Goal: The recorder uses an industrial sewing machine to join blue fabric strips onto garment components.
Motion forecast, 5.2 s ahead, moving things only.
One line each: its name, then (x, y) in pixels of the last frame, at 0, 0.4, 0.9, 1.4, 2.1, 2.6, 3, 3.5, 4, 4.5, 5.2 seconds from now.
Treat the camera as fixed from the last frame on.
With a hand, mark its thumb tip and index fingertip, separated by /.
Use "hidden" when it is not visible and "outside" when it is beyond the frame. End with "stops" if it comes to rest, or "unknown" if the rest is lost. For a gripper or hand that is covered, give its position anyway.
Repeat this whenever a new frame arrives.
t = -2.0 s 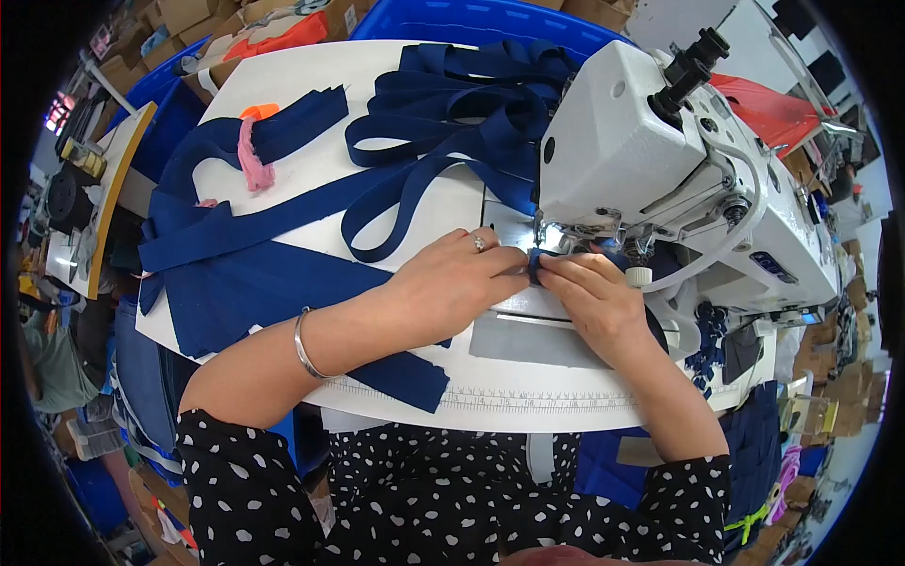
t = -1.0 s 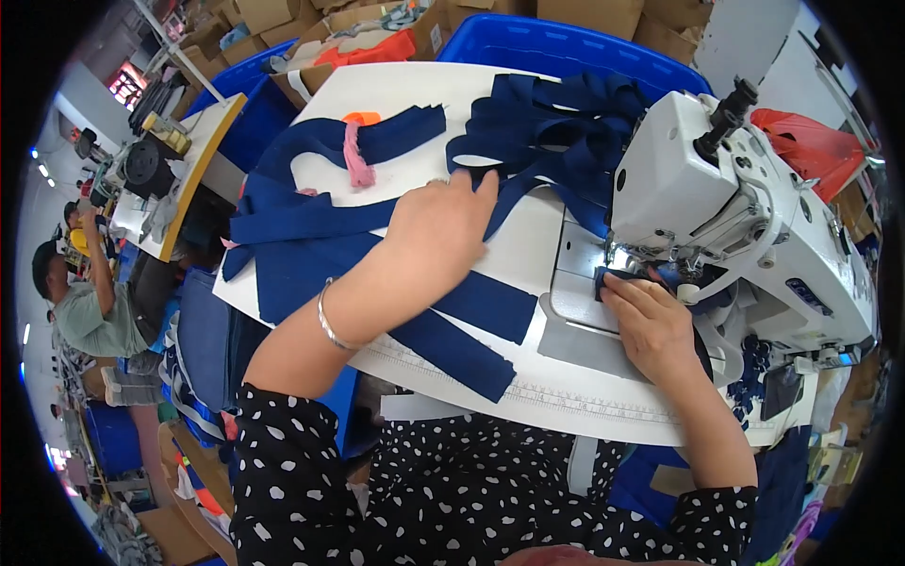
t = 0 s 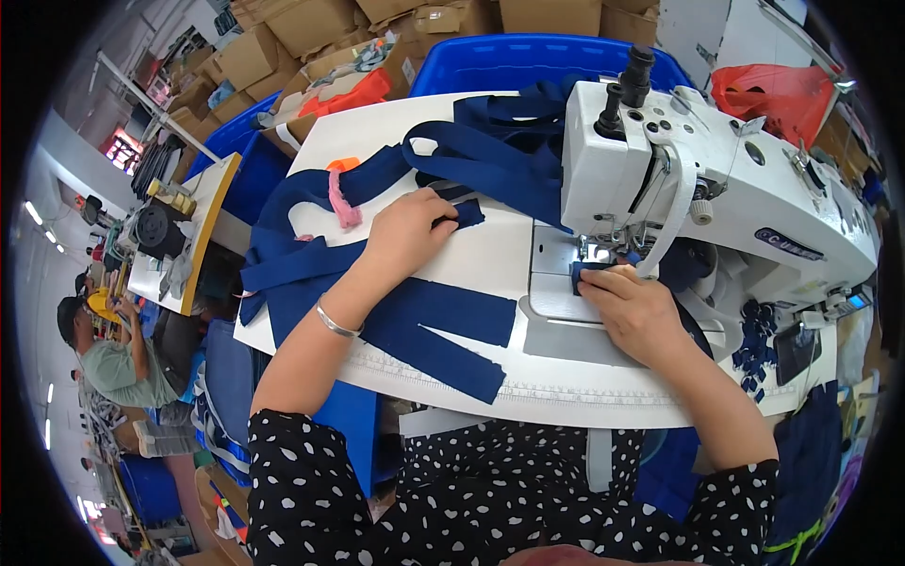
long blue fabric strip: (339, 258) (343, 257) (341, 258) (394, 275) (418, 270) (425, 278) (427, 279) (426, 279) (418, 276) (424, 276) (426, 277)
left hand: (450, 225)/(448, 215) (453, 225)/(451, 212) (438, 213)/(444, 204) (517, 262)/(541, 248) (552, 291)/(567, 279) (561, 300)/(567, 276) (556, 297)/(565, 279) (561, 294)/(564, 280) (548, 262)/(555, 250) (556, 293)/(569, 282) (557, 294)/(569, 284)
right hand: (604, 306)/(589, 291) (605, 304)/(588, 291) (605, 303)/(588, 289) (583, 305)/(587, 275) (579, 301)/(587, 280) (575, 302)/(591, 289) (574, 305)/(583, 276) (573, 304)/(585, 282) (584, 302)/(587, 286) (590, 303)/(587, 292) (596, 304)/(589, 291)

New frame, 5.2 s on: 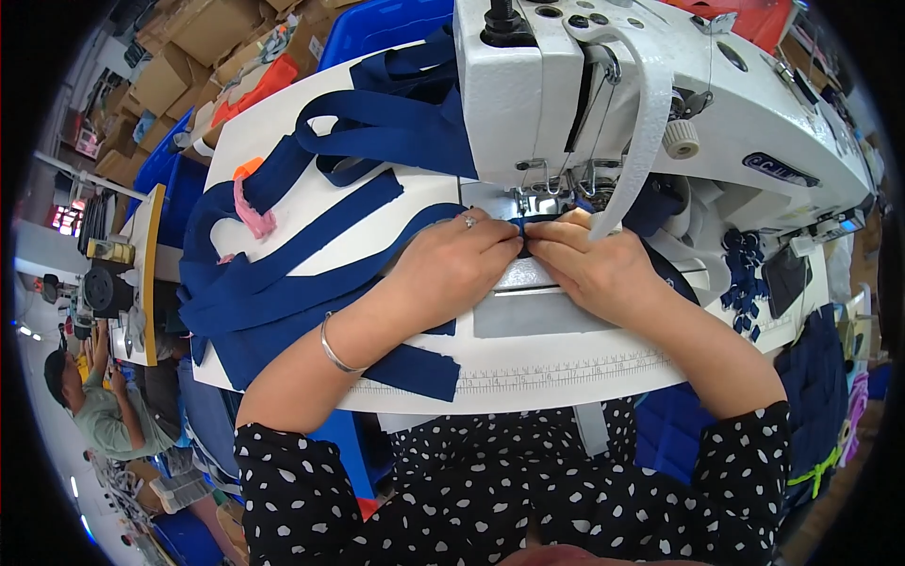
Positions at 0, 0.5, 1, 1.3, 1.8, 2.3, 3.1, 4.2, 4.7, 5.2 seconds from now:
long blue fabric strip: (339, 280) (338, 280) (335, 280) (339, 279) (343, 273) (322, 271) (355, 250) stops
dark navy fabric strap: (529, 231) (528, 228) (538, 215) (537, 216) (534, 203) (613, 177) (639, 256) (603, 282) (637, 284) (593, 287)
left hand: (503, 258)/(515, 245) (501, 259)/(514, 244) (497, 249)/(522, 228) (496, 251)/(519, 228) (493, 245)/(512, 220) (479, 233)/(501, 204) (503, 297)/(497, 284) (516, 284)/(527, 278) (516, 285)/(530, 278) (509, 278)/(527, 269)
right hand: (551, 260)/(540, 248) (554, 263)/(539, 250) (559, 244)/(544, 229) (561, 241)/(541, 230) (563, 231)/(543, 214) (557, 219)/(534, 197) (698, 326)/(704, 327) (615, 243)/(615, 213) (636, 234)/(621, 195) (593, 296)/(603, 280)

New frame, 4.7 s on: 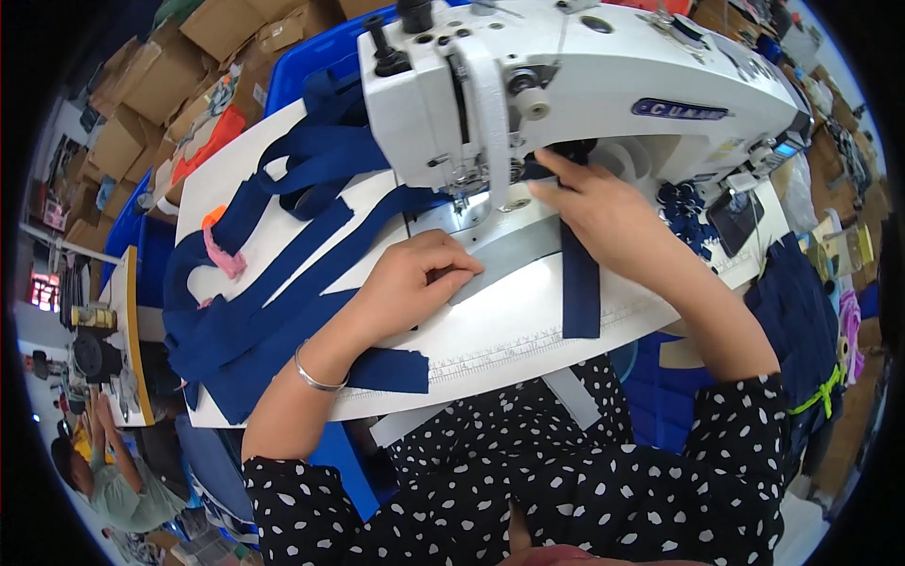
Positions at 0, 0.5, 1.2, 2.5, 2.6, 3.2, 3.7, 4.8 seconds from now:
long blue fabric strip: (322, 273) (322, 273) (322, 273) (322, 273) (322, 273) (309, 288) (323, 272) (312, 208)
dark navy fabric strap: (578, 255) (532, 264) (509, 247) (479, 238) (478, 239) (486, 227) (487, 231) (485, 235)
left hand: (464, 278)/(476, 270) (457, 274)/(472, 263) (467, 270)/(464, 247) (447, 251)/(459, 241) (448, 252)/(459, 242) (230, 368)/(219, 348) (226, 358)/(214, 337) (446, 312)/(468, 290)
right hand: (566, 209)/(547, 178) (535, 272)/(539, 255) (502, 252)/(511, 243) (510, 244)/(482, 238) (509, 250)/(482, 243) (511, 244)/(488, 236) (507, 246)/(485, 239) (496, 256)/(483, 237)

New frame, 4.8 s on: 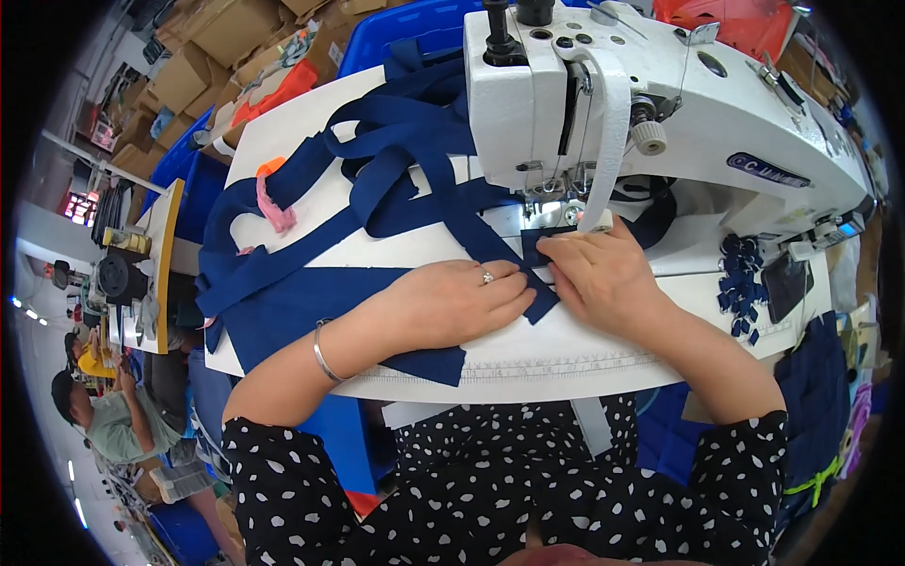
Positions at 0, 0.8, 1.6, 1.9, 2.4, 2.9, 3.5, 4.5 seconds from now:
long blue fabric strip: (379, 177) (388, 185) (391, 184) (391, 184) (392, 184) (391, 193) (415, 185) (421, 178)
dark navy fabric strap: (552, 245) (628, 229) (629, 232) (628, 233) (630, 231) (632, 232) (590, 239) (593, 236)
left hand: (495, 312)/(522, 295) (503, 260)/(524, 246) (524, 278)/(519, 255) (522, 270)/(520, 255) (524, 267)/(521, 255) (507, 249)/(509, 237) (501, 268)/(511, 260) (505, 266)/(513, 259)
right hand: (556, 268)/(549, 246) (546, 273)/(544, 255) (532, 272)/(552, 258) (534, 273)/(550, 259) (539, 270)/(551, 258) (554, 272)/(548, 262) (712, 274)/(713, 263) (734, 310)/(728, 315)

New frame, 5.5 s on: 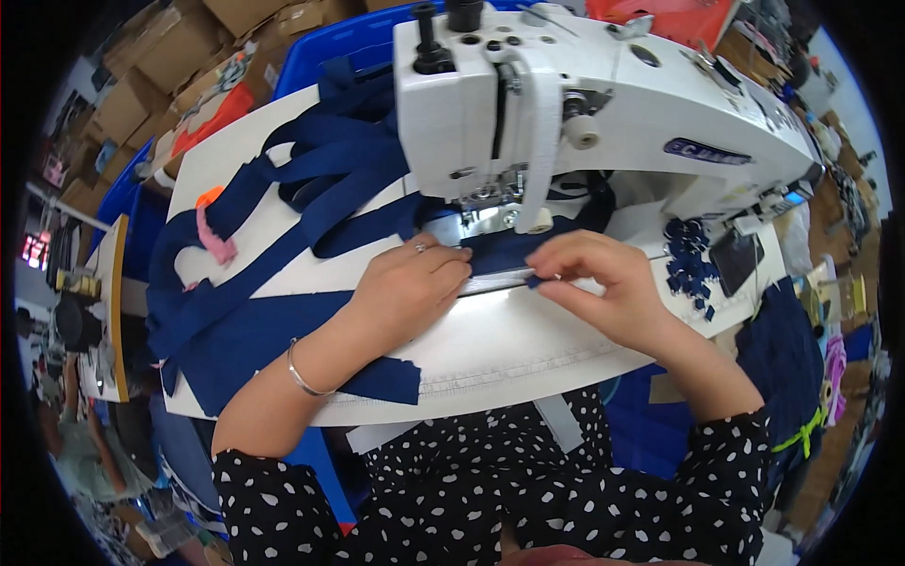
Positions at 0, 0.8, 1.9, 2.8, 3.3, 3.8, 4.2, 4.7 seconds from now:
dark navy fabric strap: (530, 241) (492, 250) stops
small navy fabric tab: (534, 280) (477, 251) stops
right hand: (546, 289)/(542, 270) (498, 262)/(490, 252) (496, 265)/(491, 253) (498, 263)/(486, 257) (491, 262)/(485, 254) (493, 263)/(488, 254) stops

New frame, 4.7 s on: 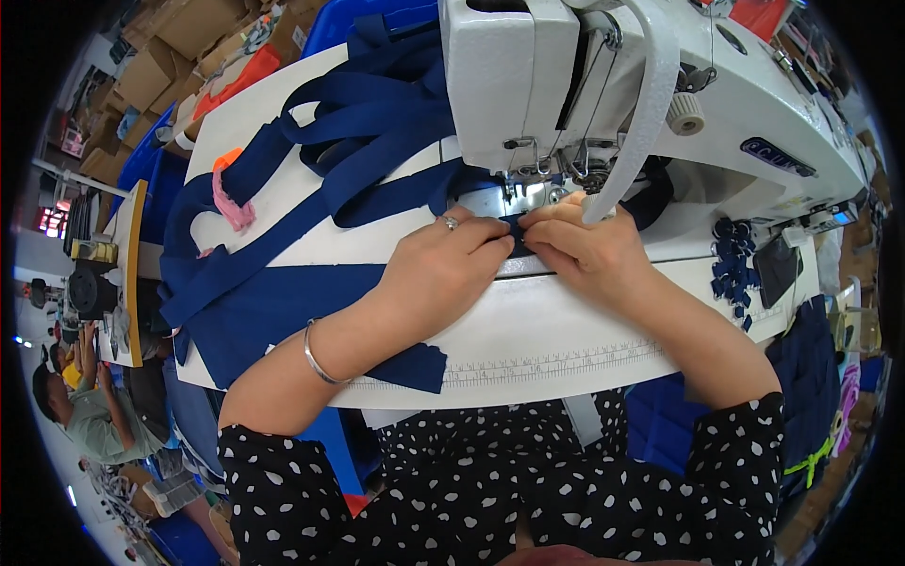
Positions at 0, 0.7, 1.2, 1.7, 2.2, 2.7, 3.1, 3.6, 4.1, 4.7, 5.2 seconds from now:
long blue fabric strip: (346, 178) (346, 179) (347, 176) (344, 181) (346, 177) (351, 173) (347, 173) (354, 172) (358, 174) (374, 162) (374, 162)
dark navy fabric strap: (529, 233) (528, 218) (531, 203) (526, 197) (526, 191) (554, 194) (548, 199) (534, 184) (533, 187) (645, 157) (644, 152)
small navy fabric tab: (518, 235) (520, 223) (520, 206) (518, 199) (516, 192) (513, 192) (510, 195) (511, 187) (512, 188) hidden hidden
left hand: (492, 257)/(505, 242) (478, 265)/(508, 231) (485, 242)/(506, 213) (483, 239)/(508, 210) (473, 236)/(505, 203) (471, 232)/(503, 204) (472, 242)/(500, 211) (471, 226)/(504, 197) (475, 226)/(500, 195) (479, 268)/(500, 221) (436, 402)/(431, 382)
right hand: (538, 245)/(535, 238) (553, 250)/(537, 232) (556, 232)/(531, 205) (559, 230)/(531, 215) (562, 224)/(529, 202) (594, 162)/(588, 170) (591, 160)/(580, 167) (556, 202)/(553, 196) (558, 201)/(552, 192) (562, 201)/(561, 178) (534, 437)/(528, 429)

